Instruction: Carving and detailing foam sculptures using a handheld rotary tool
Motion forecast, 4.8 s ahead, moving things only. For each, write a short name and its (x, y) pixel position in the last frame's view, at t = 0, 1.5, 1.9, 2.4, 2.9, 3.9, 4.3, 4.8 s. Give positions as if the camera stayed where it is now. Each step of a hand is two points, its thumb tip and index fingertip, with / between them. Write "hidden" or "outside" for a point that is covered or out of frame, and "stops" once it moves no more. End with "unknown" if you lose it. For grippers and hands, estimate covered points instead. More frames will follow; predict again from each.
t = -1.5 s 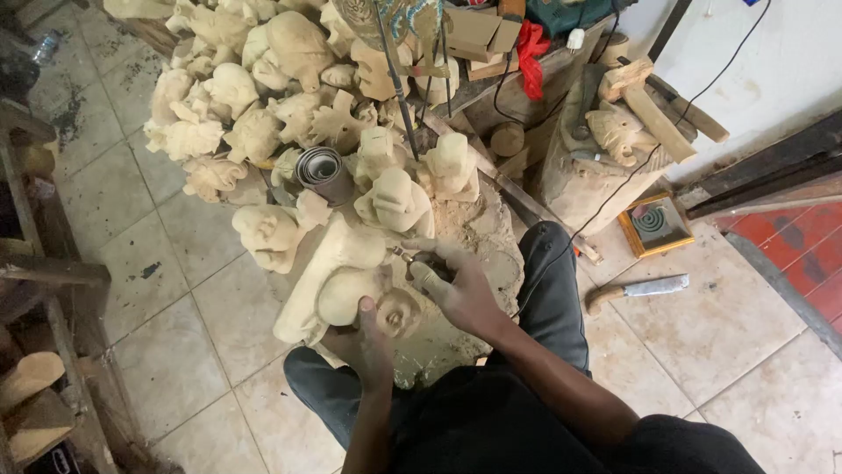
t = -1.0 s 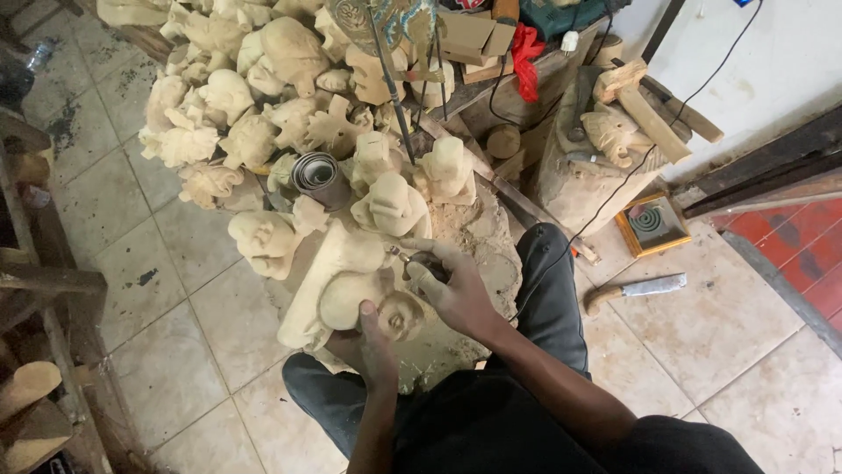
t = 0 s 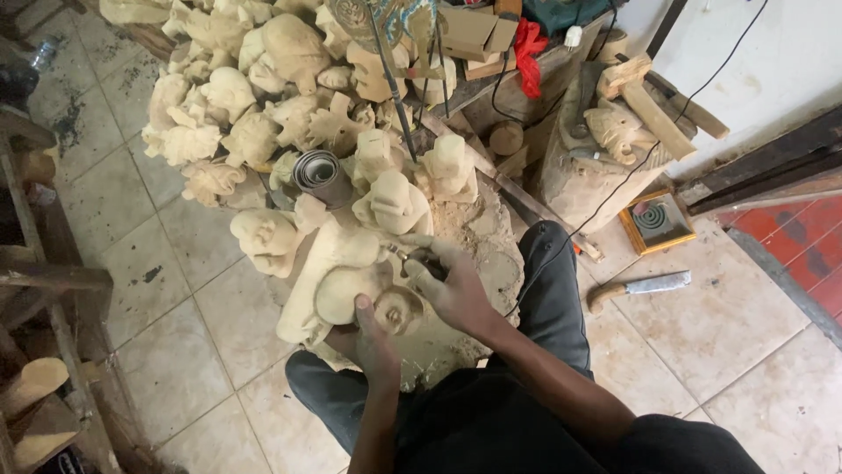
pale carved figurine on a log base: (343, 287) (360, 294) (361, 289) (362, 270) (363, 253) (359, 253) stops
black corded rotary tool: (425, 263) (442, 270) (441, 272) (442, 262) (434, 246) (424, 254) stops
left hand: (365, 291)/(337, 291) (332, 296)/(346, 290) (329, 300)/(359, 281) (325, 281)/(357, 261) (340, 271)/(369, 252) (350, 282)/(364, 255) stops
right hand: (407, 261)/(396, 238) (422, 272)/(412, 249) (425, 271)/(416, 263) (422, 265)/(419, 261) (413, 251)/(418, 241) (404, 260)/(407, 250) (403, 264)/(406, 253) (406, 257)/(406, 247)

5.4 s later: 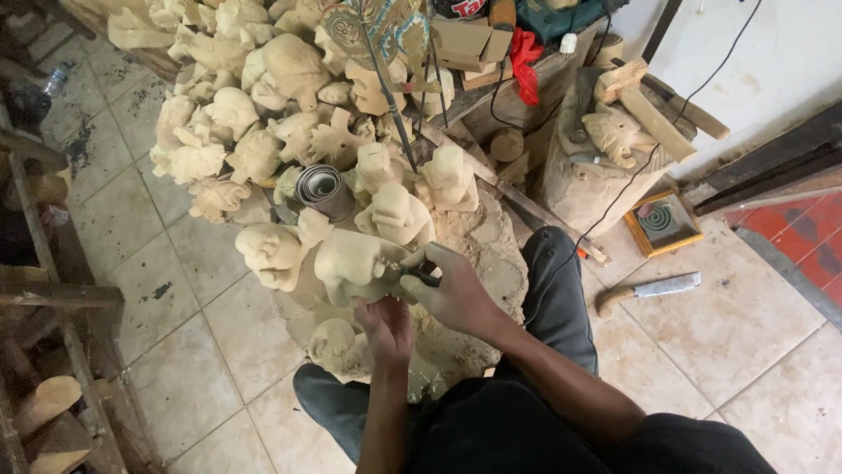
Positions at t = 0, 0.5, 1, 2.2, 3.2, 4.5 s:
right hand: (405, 274)/(407, 264) (401, 277)/(403, 265) (405, 277)/(404, 265) (411, 266)/(418, 260) (405, 279)/(408, 266) (398, 290)/(401, 271)

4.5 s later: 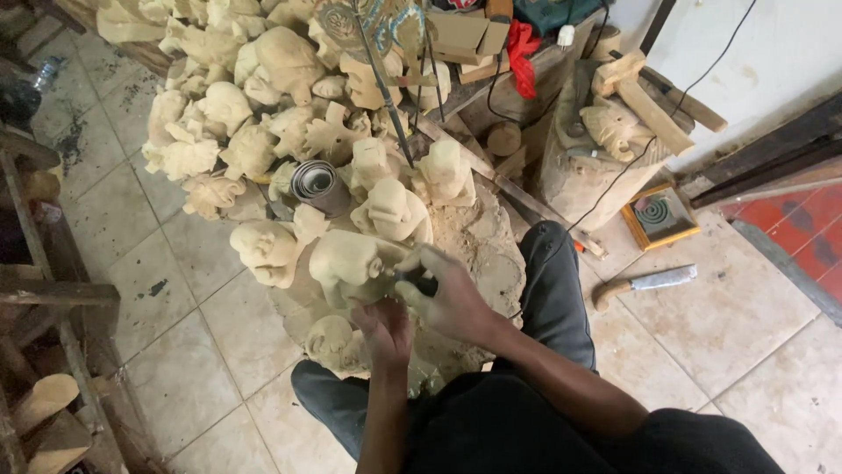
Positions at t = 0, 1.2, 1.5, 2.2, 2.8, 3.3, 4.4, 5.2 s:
pale carved figurine on a log base: (354, 267) (359, 278) (357, 275) (370, 286) (367, 290) (348, 291) (343, 260) (348, 260)
black corded rotary tool: (418, 279) (451, 261) (430, 278) (445, 265) (444, 259) (417, 269) (400, 263) (416, 272)
left hand: (344, 299)/(365, 272) (337, 314)/(350, 274) (357, 310)/(364, 277) (364, 315)/(381, 301) (372, 332)/(364, 318) (341, 327)/(353, 315) (319, 253)/(309, 239) (349, 267)/(331, 223)
right hand: (396, 288)/(399, 269) (419, 270)/(418, 254) (396, 290)/(396, 259) (407, 272)/(407, 260) (408, 260)/(410, 256) (390, 289)/(394, 280) (387, 272)/(383, 258) (403, 281)/(408, 271)

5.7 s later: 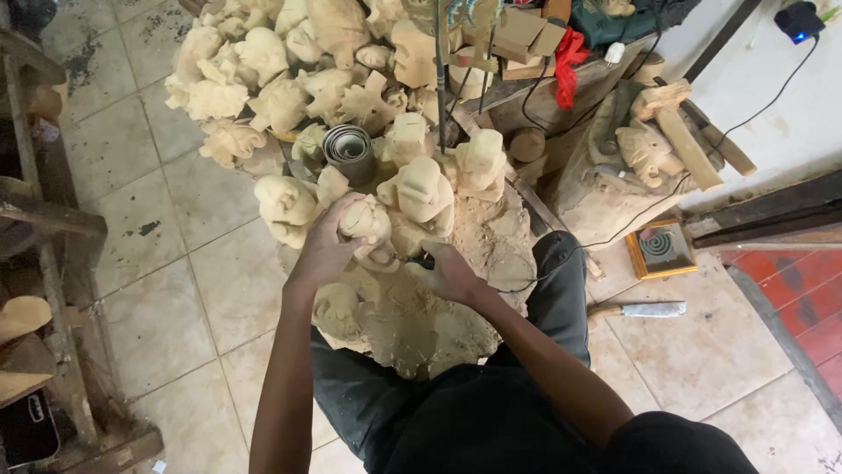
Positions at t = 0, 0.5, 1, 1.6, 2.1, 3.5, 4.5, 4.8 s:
pale carved figurine on a log base: (372, 230) (370, 231) (370, 231) (360, 232) (352, 237) stops
left hand: (368, 245)/(364, 199) (369, 244)/(365, 197) (369, 245)/(366, 199) (370, 244)/(353, 196) (356, 247)/(344, 203) (353, 244)/(345, 201) (344, 247)/(346, 204) (344, 250)/(343, 205)
right hand: (410, 263)/(412, 260) (403, 266)/(405, 260) (400, 269)/(402, 265) (397, 273)/(402, 272) (389, 273)/(392, 269) (388, 270)/(394, 267) (381, 275)/(390, 273) (379, 274)/(388, 272)

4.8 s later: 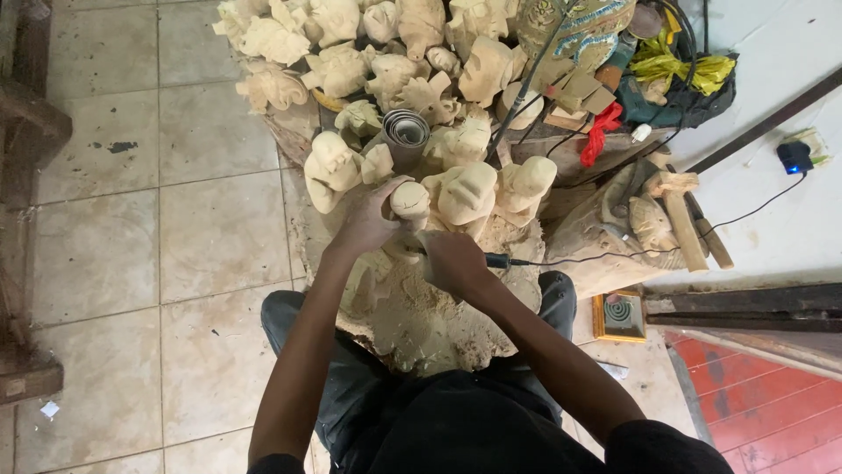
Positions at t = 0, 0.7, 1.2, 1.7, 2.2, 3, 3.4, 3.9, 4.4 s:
black corded rotary tool: (460, 257) (475, 255) (475, 243) (462, 248) stops
left hand: (401, 225)/(414, 182) (409, 224)/(415, 179) (428, 224)/(395, 191) (423, 220)/(391, 197) (423, 218)/(387, 191) (422, 220)/(383, 193) (426, 216)/(385, 190) (417, 213)/(381, 187) (415, 220)/(375, 190)
right hand: (423, 258)/(431, 259) (437, 252)/(444, 252) (455, 243)/(458, 235) (448, 242)/(453, 239) (449, 239)/(456, 238) (444, 241)/(452, 238) (442, 241)/(447, 239) (437, 239)/(445, 235) (436, 234)/(445, 228)

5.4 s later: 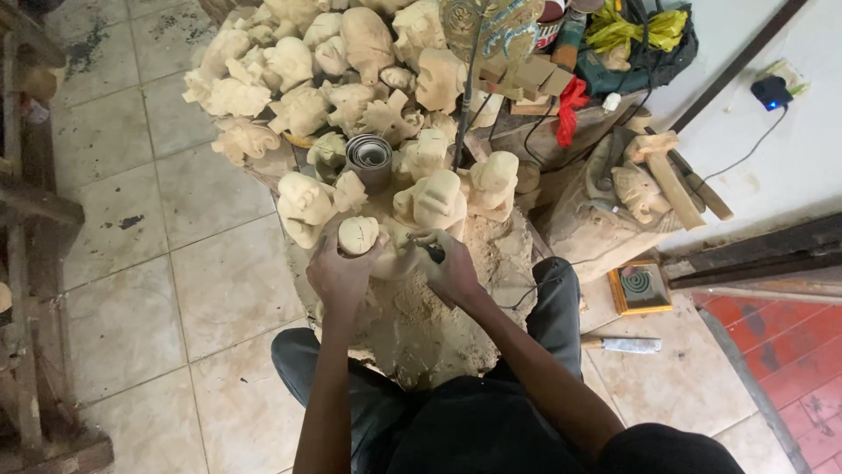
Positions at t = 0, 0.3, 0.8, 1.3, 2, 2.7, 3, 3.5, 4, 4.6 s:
pale carved figurine on a log base: (372, 246) (371, 246) (374, 246) (375, 246) (378, 247) (386, 247) (391, 246) (395, 246) (388, 245) (373, 241)
left hand: (390, 237)/(346, 217) (386, 235)/(345, 217) (385, 238)/(345, 221) (389, 242)/(347, 224) (391, 245)/(352, 226) (399, 245)/(363, 228) (399, 243)/(367, 225) (404, 246)/(372, 223) (398, 240)/(362, 220) (386, 237)/(347, 218)
right hand: (415, 247)/(421, 243) (416, 246)/(422, 241) (422, 244)/(426, 241) (414, 256)/(420, 252) (415, 258)/(420, 255) (421, 258)/(424, 256) (429, 259)/(432, 253) (432, 257)/(437, 252) (437, 251)/(445, 244) (414, 255)/(418, 248)

